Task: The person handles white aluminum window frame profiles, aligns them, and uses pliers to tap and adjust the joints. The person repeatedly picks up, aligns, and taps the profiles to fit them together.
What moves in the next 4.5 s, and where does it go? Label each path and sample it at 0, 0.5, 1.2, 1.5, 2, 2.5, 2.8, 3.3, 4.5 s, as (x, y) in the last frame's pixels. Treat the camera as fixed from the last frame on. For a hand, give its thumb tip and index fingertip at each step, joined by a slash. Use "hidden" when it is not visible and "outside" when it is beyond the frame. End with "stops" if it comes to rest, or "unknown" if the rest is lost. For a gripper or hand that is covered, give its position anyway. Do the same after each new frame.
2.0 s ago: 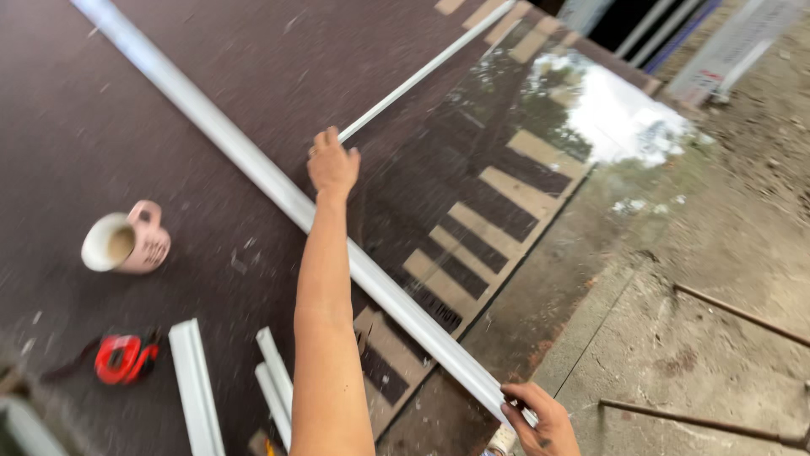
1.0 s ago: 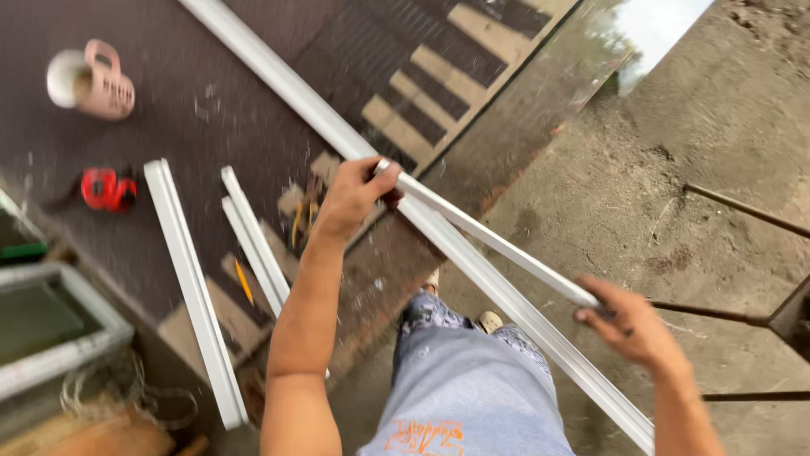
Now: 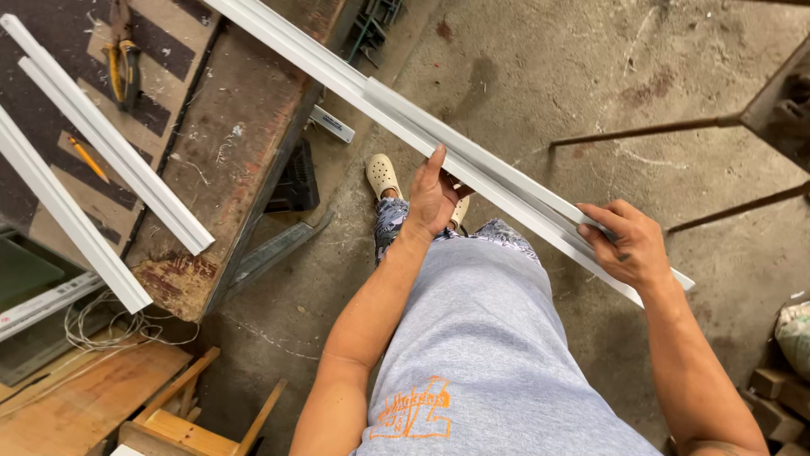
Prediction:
long white aluminum profile: (380, 108) (404, 128) (436, 153) (432, 159) (435, 165) (363, 109) (334, 114) (349, 86) (686, 314)
thin white aluminum strip: (525, 184) (519, 194) (517, 213) (513, 217) (513, 224) (519, 234) (511, 236) (519, 228) (654, 314)
left hand: (441, 149)/(463, 150) (448, 154)/(451, 150) (451, 163)/(452, 162) (442, 165)/(444, 164) (446, 176)/(446, 171) (450, 185)/(446, 169) (452, 189)/(442, 178) (481, 250)/(470, 238) (698, 370)/(734, 347)
right hand: (583, 225)/(581, 206) (586, 243)/(585, 229) (549, 255)/(562, 235) (548, 253)/(554, 242) (549, 265)/(562, 252) (561, 271)/(574, 264) (549, 276)/(561, 263) (560, 262)/(569, 257) (704, 361)/(728, 360)

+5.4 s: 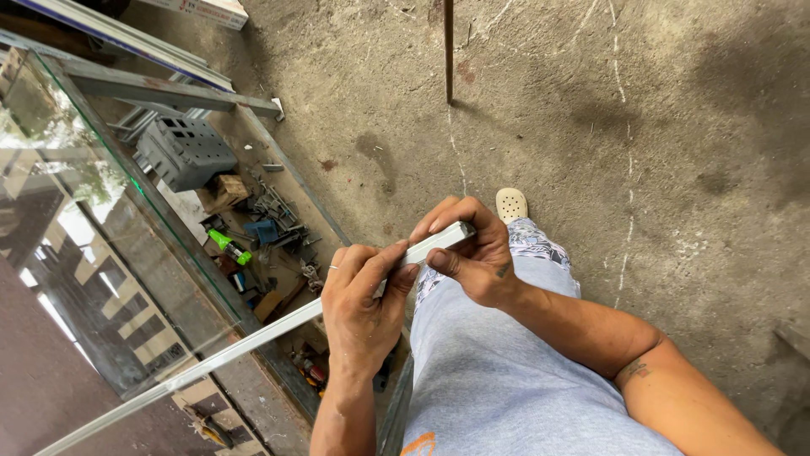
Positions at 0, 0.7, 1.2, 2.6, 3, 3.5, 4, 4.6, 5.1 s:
long white aluminum profile: (221, 358) (210, 359) (205, 360) (209, 364) (206, 359) (194, 368) (218, 362) (224, 377) (220, 372)
thin white aluminum strip: (332, 304) (320, 301) (319, 304) (318, 310) (312, 306) (300, 315) (300, 323) (297, 337) (302, 320)
left hand: (417, 264)/(404, 244) (416, 262)/(410, 243) (412, 265)/(404, 244) (419, 263)/(411, 251) (384, 275)/(371, 257) (380, 271)/(367, 264) (407, 277)/(396, 265) (416, 278)/(409, 271) (413, 267)/(411, 261)
right hand: (433, 261)/(435, 233) (435, 262)/(429, 237) (430, 265)/(428, 239) (433, 260)/(429, 246) (440, 249)/(438, 235) (434, 249)/(435, 237) (445, 258)/(446, 243) (442, 268)/(419, 256) (439, 250)/(418, 249)

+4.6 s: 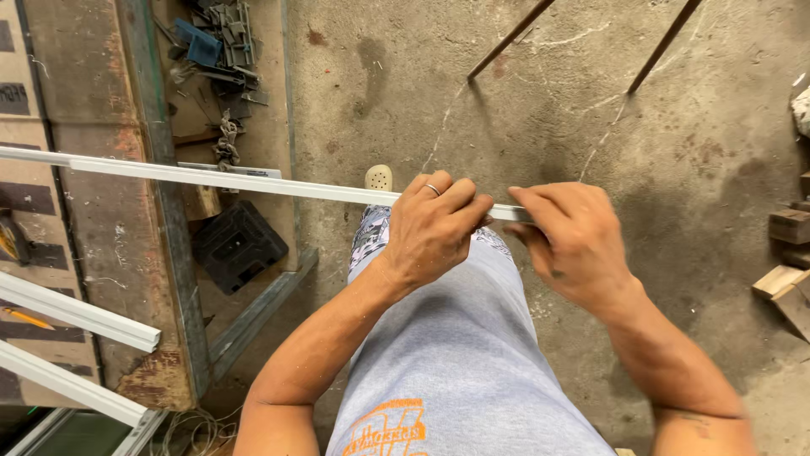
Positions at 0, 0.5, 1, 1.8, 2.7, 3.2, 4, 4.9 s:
long white aluminum profile: (177, 175) (137, 164) (200, 164) (236, 172) (248, 173) (234, 173) (215, 169) (205, 181)
thin white aluminum strip: (304, 190) (291, 174) (294, 174) (293, 180) (299, 182) (289, 181) (309, 165) (306, 174)
left hand: (486, 214)/(489, 202) (477, 201)/(480, 194) (459, 196)/(451, 185) (455, 204)/(453, 187) (457, 206)/(455, 192) (455, 206)/(452, 192) (433, 214)/(430, 205) (355, 188)/(381, 164)
right hand: (522, 221)/(519, 195) (507, 202)/(494, 188) (496, 195)/(492, 186) (508, 207)/(506, 195) (497, 214)/(504, 198) (501, 205)/(502, 198) (500, 200)/(498, 181) (500, 201)/(492, 181)

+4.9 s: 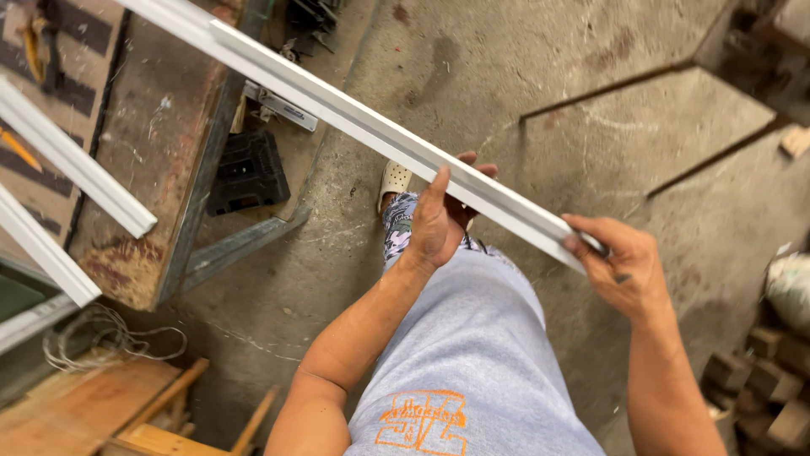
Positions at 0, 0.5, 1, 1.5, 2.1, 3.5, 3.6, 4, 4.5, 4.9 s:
long white aluminum profile: (304, 96) (325, 110) (352, 166) (223, 200) (14, 273) outside outside outside outside outside
thin white aluminum strip: (399, 136) (394, 148) (409, 202) outside outside outside outside outside outside outside
left hand: (442, 169)/(471, 158) (471, 179)/(467, 176) (503, 253)/(466, 236) outside/(389, 413) outside outside outside outside outside outside
right hand: (567, 241)/(568, 219) (570, 245)/(560, 234) (557, 287)/(556, 277) outside outside outside outside outside outside outside

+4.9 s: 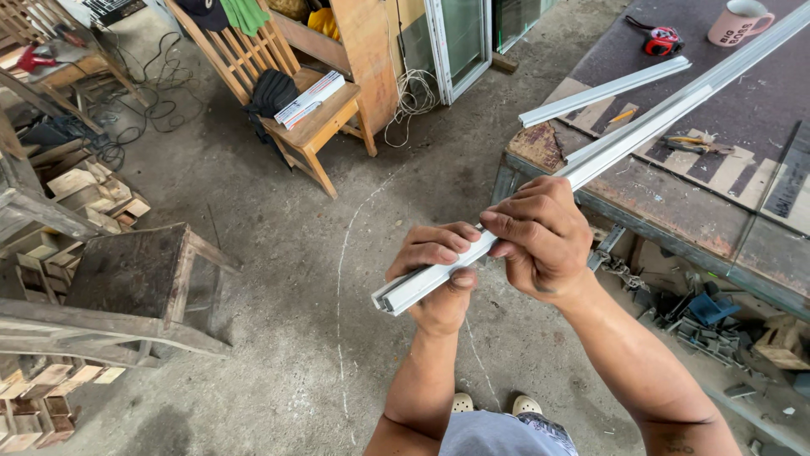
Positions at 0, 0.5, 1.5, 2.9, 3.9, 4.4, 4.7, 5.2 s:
long white aluminum profile: (671, 108) (665, 109) (672, 239) (728, 219) stops
thin white aluminum strip: (563, 184) (548, 194) (652, 293) (664, 226) (575, 184) (553, 200) (552, 200) (541, 204)
yellow and black handled pliers: (695, 144) (695, 144) (695, 144) (695, 144) (709, 184) (706, 197) (663, 213) (686, 194)
left hand: (470, 278)/(454, 256) (456, 285)/(432, 267) (581, 386)/(603, 380) (640, 182)/(643, 154) (533, 192)/(523, 198) (521, 195)/(510, 198) (519, 192)/(509, 193) (508, 194)/(495, 193)
right hand: (478, 244)/(488, 218) (495, 240)/(497, 203) (637, 310)/(635, 293) (699, 253)/(685, 237) (717, 182)/(719, 173) (738, 193)/(700, 182) (640, 203)/(665, 208) (663, 200)/(695, 179)

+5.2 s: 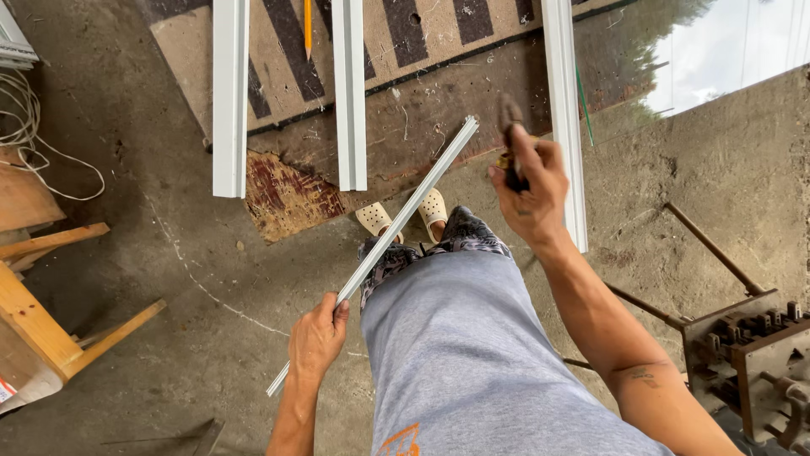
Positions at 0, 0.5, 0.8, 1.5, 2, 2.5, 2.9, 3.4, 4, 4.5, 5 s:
thin white aluminum strip: (376, 251) (374, 249) (379, 239) (382, 223) (398, 212) (415, 196) (419, 190) (421, 184) (425, 163) (425, 159) (412, 157)
yellow and black handled pliers: (511, 146) (486, 152) (493, 149) (506, 143) (461, 166) (484, 192) (470, 170) (474, 180) (451, 195) (434, 168) (447, 182)
left hand: (347, 302)/(335, 312) (347, 295)/(334, 301) (348, 285)/(336, 291) (352, 265)/(337, 275) (365, 256)/(353, 266) (381, 242)/(368, 247) (386, 237)/(372, 243) (391, 225)/(375, 234) (397, 213)/(385, 223) (397, 207)/(386, 217) (372, 252)/(363, 254)
right hand: (493, 169)/(512, 134) (483, 180)/(492, 135) (483, 172)/(497, 130) (480, 172)/(505, 133) (467, 188)/(468, 147) (456, 200)/(465, 172) (467, 194)/(478, 154) (453, 200)/(467, 168) (437, 203)/(452, 173) (442, 200)/(433, 158) (441, 209)/(451, 174)

